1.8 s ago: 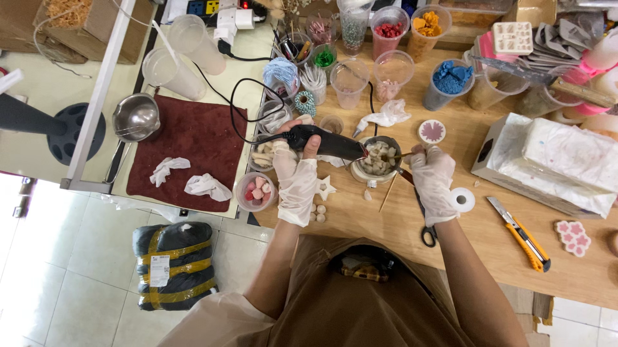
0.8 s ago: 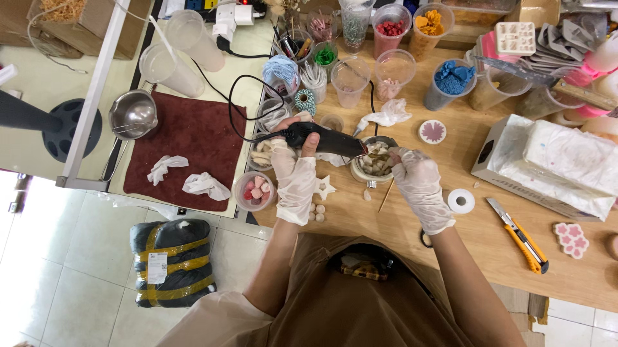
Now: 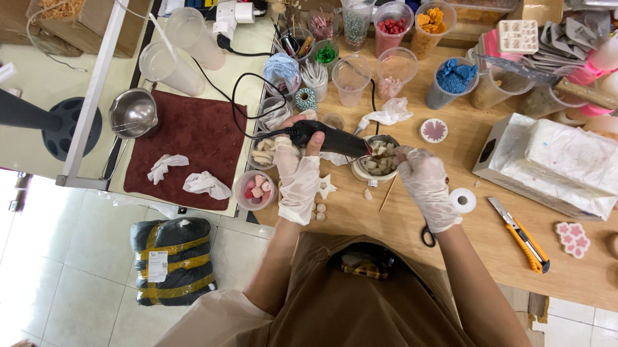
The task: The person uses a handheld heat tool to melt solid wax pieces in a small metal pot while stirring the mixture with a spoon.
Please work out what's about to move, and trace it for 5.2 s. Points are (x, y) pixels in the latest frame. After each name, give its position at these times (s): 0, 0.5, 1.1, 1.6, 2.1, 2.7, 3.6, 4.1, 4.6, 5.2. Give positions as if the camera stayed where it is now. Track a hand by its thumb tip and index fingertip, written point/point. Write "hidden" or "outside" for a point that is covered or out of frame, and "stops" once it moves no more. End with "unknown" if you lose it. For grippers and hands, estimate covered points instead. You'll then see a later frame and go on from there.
right hand: (399, 157)/(398, 149) (400, 164)/(400, 155) (394, 166)/(388, 158) (408, 160)/(400, 148) (407, 160)/(405, 152) (404, 160)/(396, 149) (405, 162)/(397, 151) (407, 158)/(398, 150) (402, 166)/(399, 160) (409, 160)/(403, 147)

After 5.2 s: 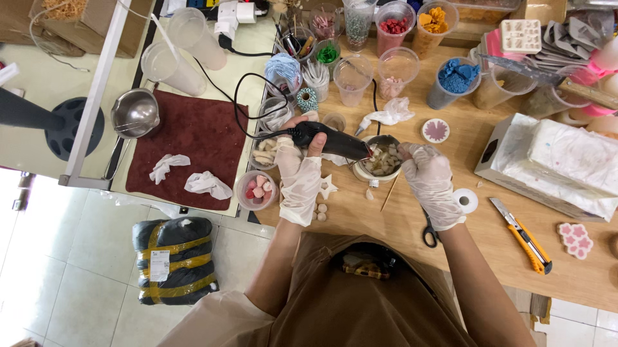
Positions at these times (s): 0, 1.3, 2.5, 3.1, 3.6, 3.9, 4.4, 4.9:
left hand: (324, 135)/(307, 118) (328, 135)/(311, 119) (335, 142)/(319, 125) (333, 149)/(317, 131) (326, 148)/(309, 134) (329, 144)/(309, 129) (331, 135)/(314, 119) (319, 138)/(302, 122)
right hand: (410, 160)/(404, 147) (405, 155)/(401, 149) (420, 154)/(420, 153) (406, 161)/(407, 159) (399, 160)/(403, 155) (402, 157)/(403, 155) (395, 163)/(392, 155) (396, 154)/(390, 148)

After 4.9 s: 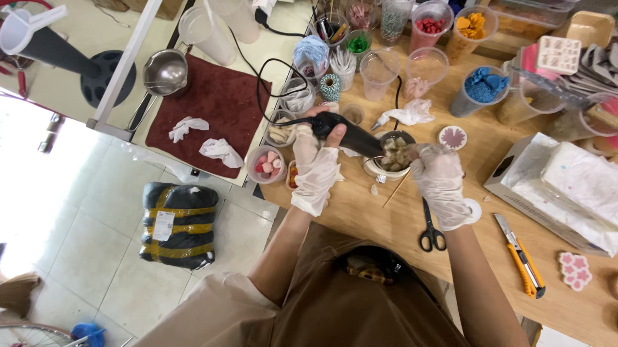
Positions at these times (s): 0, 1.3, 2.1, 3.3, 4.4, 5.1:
small stirring spoon: (408, 154) (403, 144) (411, 143) (424, 160) (409, 167) (411, 164)
right hand: (417, 157)/(412, 150) (412, 150)/(408, 141) (419, 141)/(418, 137) (449, 153)/(441, 156) (417, 175)/(417, 165) (417, 165)/(420, 161)

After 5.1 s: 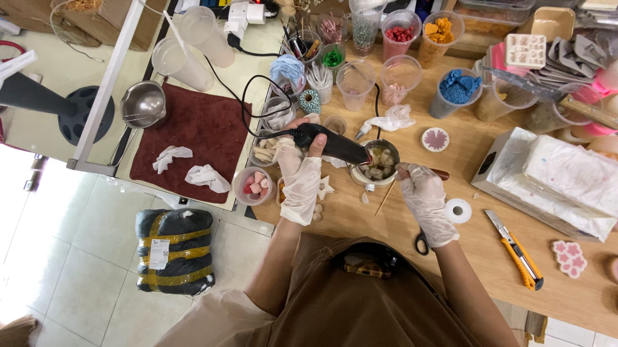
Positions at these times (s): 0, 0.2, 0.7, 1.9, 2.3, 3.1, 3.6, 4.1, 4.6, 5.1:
left hand: (324, 135)/(310, 121) (320, 136)/(308, 124) (325, 140)/(302, 118) (317, 138)/(306, 124) (314, 140)/(302, 126) (319, 138)/(306, 123) (316, 135)/(304, 120) (311, 134)/(299, 119) stops
right hand: (398, 169)/(400, 165) (407, 165)/(405, 163) (403, 164)/(404, 162) (396, 170)/(397, 163) (397, 165)/(396, 156) (391, 165)/(393, 157) (405, 161)/(400, 152) (395, 163)/(388, 153) (402, 158)/(400, 154) (397, 169)/(395, 165)

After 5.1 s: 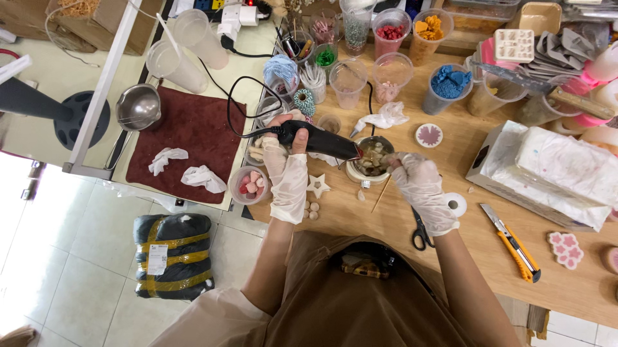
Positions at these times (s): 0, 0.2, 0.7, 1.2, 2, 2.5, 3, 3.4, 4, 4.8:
black handheld heat gun: (320, 140) (321, 140) (320, 143) (321, 139) (323, 139) (322, 140) (327, 141) (328, 139) (326, 140) (334, 141)
small stirring spoon: (384, 162) (386, 161) (386, 160) (386, 160) (388, 162) (393, 161) (394, 160) (387, 165) (390, 162) (401, 157)
left hand: (305, 130)/(293, 117) (307, 131)/(294, 117) (307, 133)/(295, 121) (310, 131)/(298, 119) (312, 131)/(299, 117) (311, 130)/(299, 118) (315, 131)/(303, 118) (316, 130)/(302, 117) (315, 131)/(302, 118) (330, 129)/(319, 115)
right hand: (393, 164)/(391, 161) (394, 163)/(393, 156) (398, 160)/(396, 158) (395, 161)/(393, 157) (396, 161)/(395, 157) (403, 163)/(399, 157) (405, 161)/(402, 155) (399, 166)/(396, 161) (398, 162)/(397, 156) (413, 158)/(411, 155)

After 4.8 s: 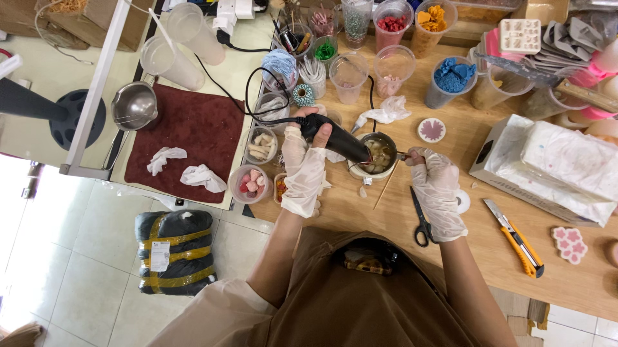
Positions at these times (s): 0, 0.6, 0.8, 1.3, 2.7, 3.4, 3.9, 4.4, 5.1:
small stirring spoon: (402, 153) (397, 156) (397, 157) (397, 157) (403, 156) (396, 157) (389, 159) (389, 153) (395, 155)
right hand: (414, 154)/(413, 151) (410, 156)/(408, 154) (409, 155)/(407, 155) (410, 154)/(407, 155) (422, 148)/(412, 152) (408, 153)/(403, 152) (396, 159)/(395, 154) (401, 162)/(397, 154) (402, 156)/(399, 150)

